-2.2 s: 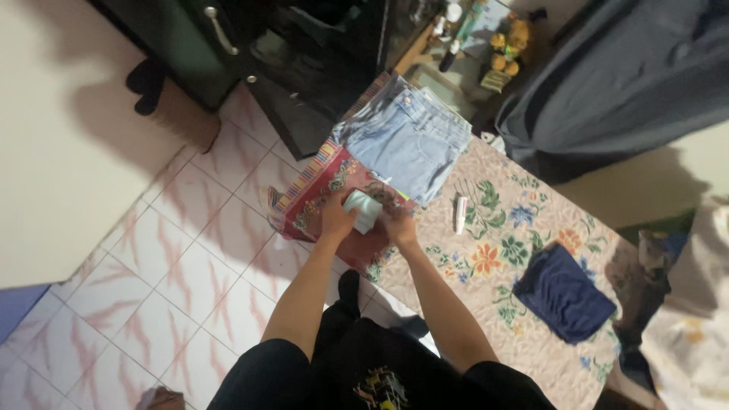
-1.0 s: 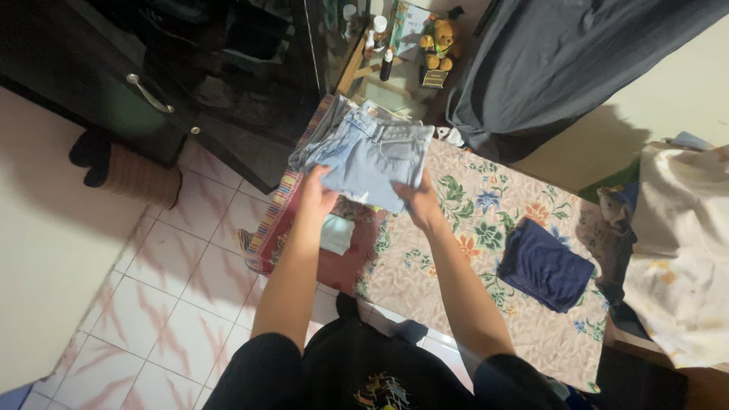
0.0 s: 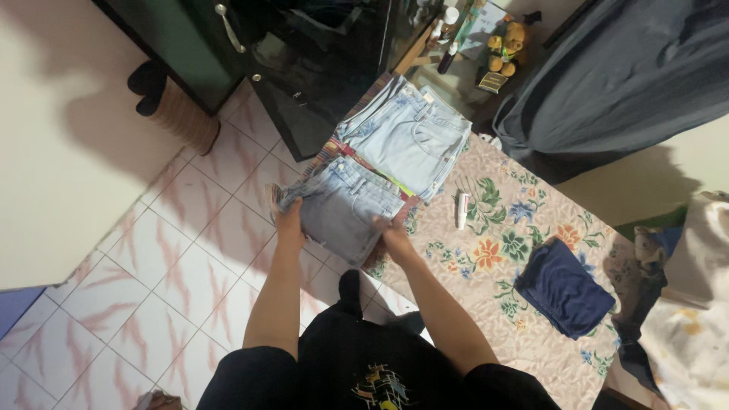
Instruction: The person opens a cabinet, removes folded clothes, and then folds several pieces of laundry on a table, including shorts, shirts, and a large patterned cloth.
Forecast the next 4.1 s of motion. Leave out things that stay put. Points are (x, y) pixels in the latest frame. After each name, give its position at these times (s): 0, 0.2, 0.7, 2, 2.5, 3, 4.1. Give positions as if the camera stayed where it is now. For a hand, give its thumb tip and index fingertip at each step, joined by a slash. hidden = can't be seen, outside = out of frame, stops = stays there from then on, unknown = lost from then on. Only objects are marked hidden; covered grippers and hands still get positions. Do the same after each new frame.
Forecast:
pale faded denim shorts: (408, 137) (408, 137) (404, 133) (342, 188) (340, 196) stops
folded yellow and lime cloth: (393, 184) (393, 184) (393, 184) (393, 184) (393, 184) (415, 126) (413, 125)
left hand: (300, 201)/(291, 193) (297, 194)/(293, 188) (353, 169)/(341, 160) (288, 193)/(294, 187) (299, 197)/(282, 192) (346, 196)/(313, 178) (384, 207)/(374, 190)
right hand: (371, 221)/(370, 222) (380, 211)/(384, 200) (425, 173)/(436, 179) (365, 231)/(365, 216) (385, 195)/(390, 189) (413, 170)/(414, 176) (421, 146)/(423, 137)

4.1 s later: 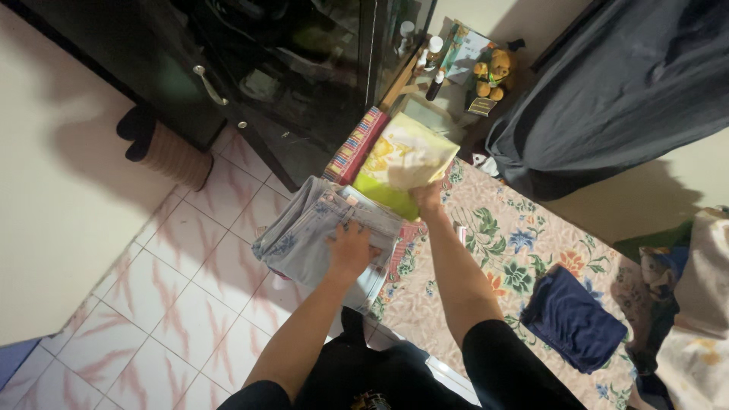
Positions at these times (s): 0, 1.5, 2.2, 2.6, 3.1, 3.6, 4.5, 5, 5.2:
folded navy garment: (573, 319) (573, 319) (573, 319) (573, 319) (573, 319) (572, 315) (556, 299) (490, 197) (483, 194)
left hand: (379, 254)/(367, 236) (370, 133)/(354, 136) (421, 184)/(407, 156) (506, 265)/(504, 231) (585, 348)/(576, 330) (599, 346)/(583, 330) (533, 284)/(516, 270) (469, 195)/(445, 186) (472, 228)/(451, 222)
right hand: (413, 183)/(416, 173) (435, 174)/(438, 168) (441, 206)/(469, 193) (530, 278)/(562, 274) (633, 390)/(639, 389) outside/(652, 405) (593, 317)/(590, 308) (520, 225)/(521, 219) (500, 241)/(499, 239)

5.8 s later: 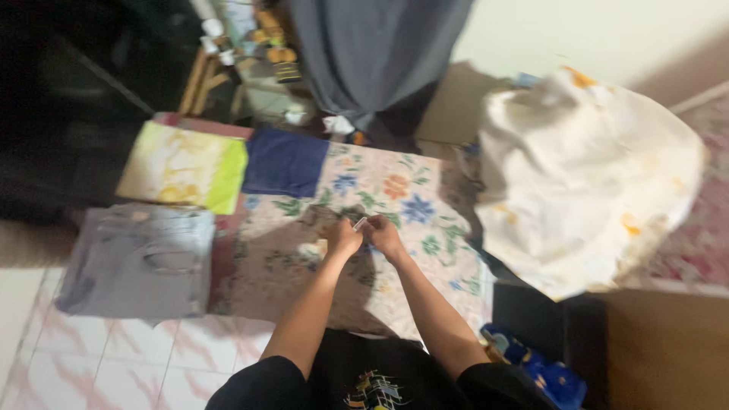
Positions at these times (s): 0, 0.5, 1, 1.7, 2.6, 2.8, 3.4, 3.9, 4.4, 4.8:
small white spray bottle: (360, 224) (418, 229) (417, 236) (417, 236) (417, 236) (417, 236) (417, 236) (417, 236) (417, 236) hidden
cream cloth with orange print and brown trim: (587, 180) (587, 180) (571, 180) (612, 202) (599, 194) (586, 189) (472, 193) (388, 167) (343, 187) (344, 234)
left hand: (362, 227)/(351, 228) (420, 237)/(408, 230) (502, 218)/(492, 223) (569, 232)/(565, 213) (496, 194)/(507, 191) (486, 166)/(493, 160) (257, 148)/(256, 138) (188, 110)/(161, 104) (97, 190)/(53, 181) (201, 298)/(188, 284)
right hand: (364, 222)/(366, 219) (494, 248)/(489, 246) (535, 260)/(529, 257) (609, 272)/(629, 268) (678, 291)/(680, 273) outside/(726, 268) (723, 232)/outside (615, 124)/(591, 118) (684, 232)/(660, 216) (503, 297)/(517, 301)

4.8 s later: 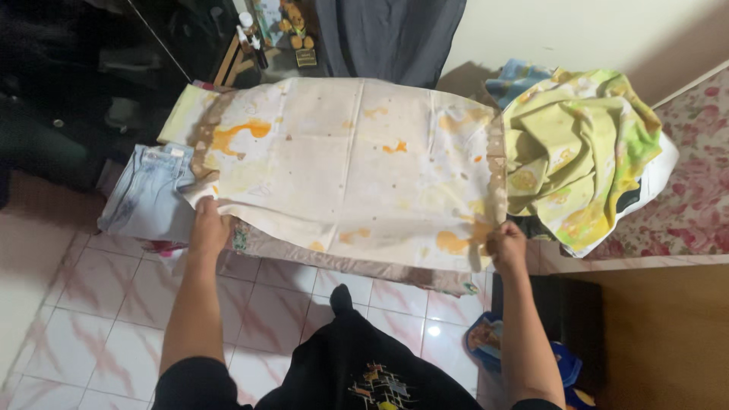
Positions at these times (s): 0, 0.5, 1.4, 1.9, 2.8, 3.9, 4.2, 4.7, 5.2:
small white spray bottle: hidden hidden hidden hidden (461, 148) (458, 219) (444, 233) (382, 233) (308, 236)
cream cloth with orange print and brown trim: (351, 171) (340, 183) (317, 184) (313, 180) (325, 193) (336, 190) stops
left hand: (225, 214)/(215, 200) (218, 241)/(215, 237) (377, 204)/(381, 201) (395, 215)/(396, 201) (472, 278)/(480, 260) (467, 232)/(462, 226) (439, 240)/(433, 232) (381, 237)/(374, 232) (309, 237)/(304, 234)
right hand: (490, 232)/(501, 233) (470, 258)/(478, 253) (429, 219)/(434, 215) (409, 211)/(430, 193) (472, 158)/(475, 153) (458, 220)/(454, 215) (453, 226)/(434, 223) (380, 218)/(375, 230) (299, 220)/(303, 235)

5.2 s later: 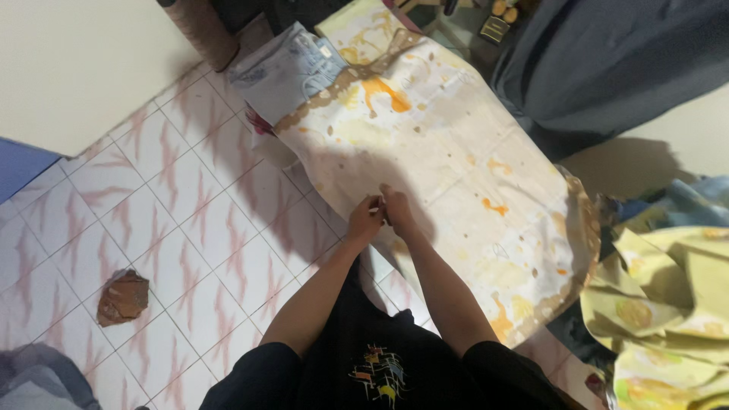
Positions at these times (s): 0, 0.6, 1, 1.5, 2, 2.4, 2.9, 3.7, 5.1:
small white spray bottle: (383, 205) (415, 139) (459, 154) (529, 247) (471, 306) (550, 315) (673, 330) (695, 343) (695, 343)
cream cloth with orange print and brown trim: (439, 182) (439, 182) (439, 182) (439, 182) (439, 182) (439, 181) (442, 179) (437, 171) (425, 163)
left hand: (384, 206)/(381, 200) (407, 154)/(409, 135) (447, 170)/(450, 150) (507, 264)/(517, 244) (479, 320)/(470, 304) (537, 347)/(536, 317) (566, 347)/(564, 326) (528, 348)/(521, 320) (462, 255)/(473, 241)
right hand: (386, 186)/(380, 201) (422, 123)/(408, 142) (471, 138)/(452, 153) (540, 238)/(515, 245) (479, 293)/(467, 308) (580, 313)/(554, 324) (654, 329)/(661, 330) (581, 328)/(582, 328) (511, 247)/(514, 247)

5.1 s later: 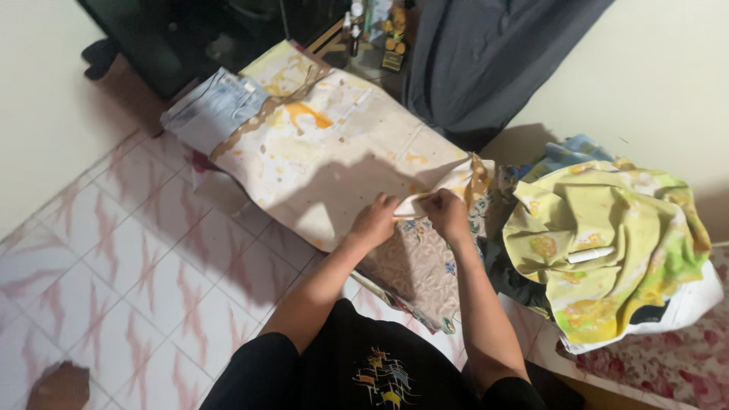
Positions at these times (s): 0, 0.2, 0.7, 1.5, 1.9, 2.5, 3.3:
cream cloth with orange print and brown trim: (347, 159) (344, 152) (389, 152) (415, 178) (424, 186) (420, 188) (421, 181)
left hand: (390, 220)/(396, 206) (376, 210)/(378, 203) (256, 174)/(249, 166) (391, 176)/(403, 156) (440, 224)/(460, 223) (409, 220)/(427, 218) (399, 222)/(412, 207)
right hand: (424, 202)/(427, 201) (474, 186)/(471, 180) (599, 226)/(623, 220) (502, 222)/(503, 218) (475, 219)/(476, 218) (448, 227)/(449, 221) (474, 200)/(483, 201)

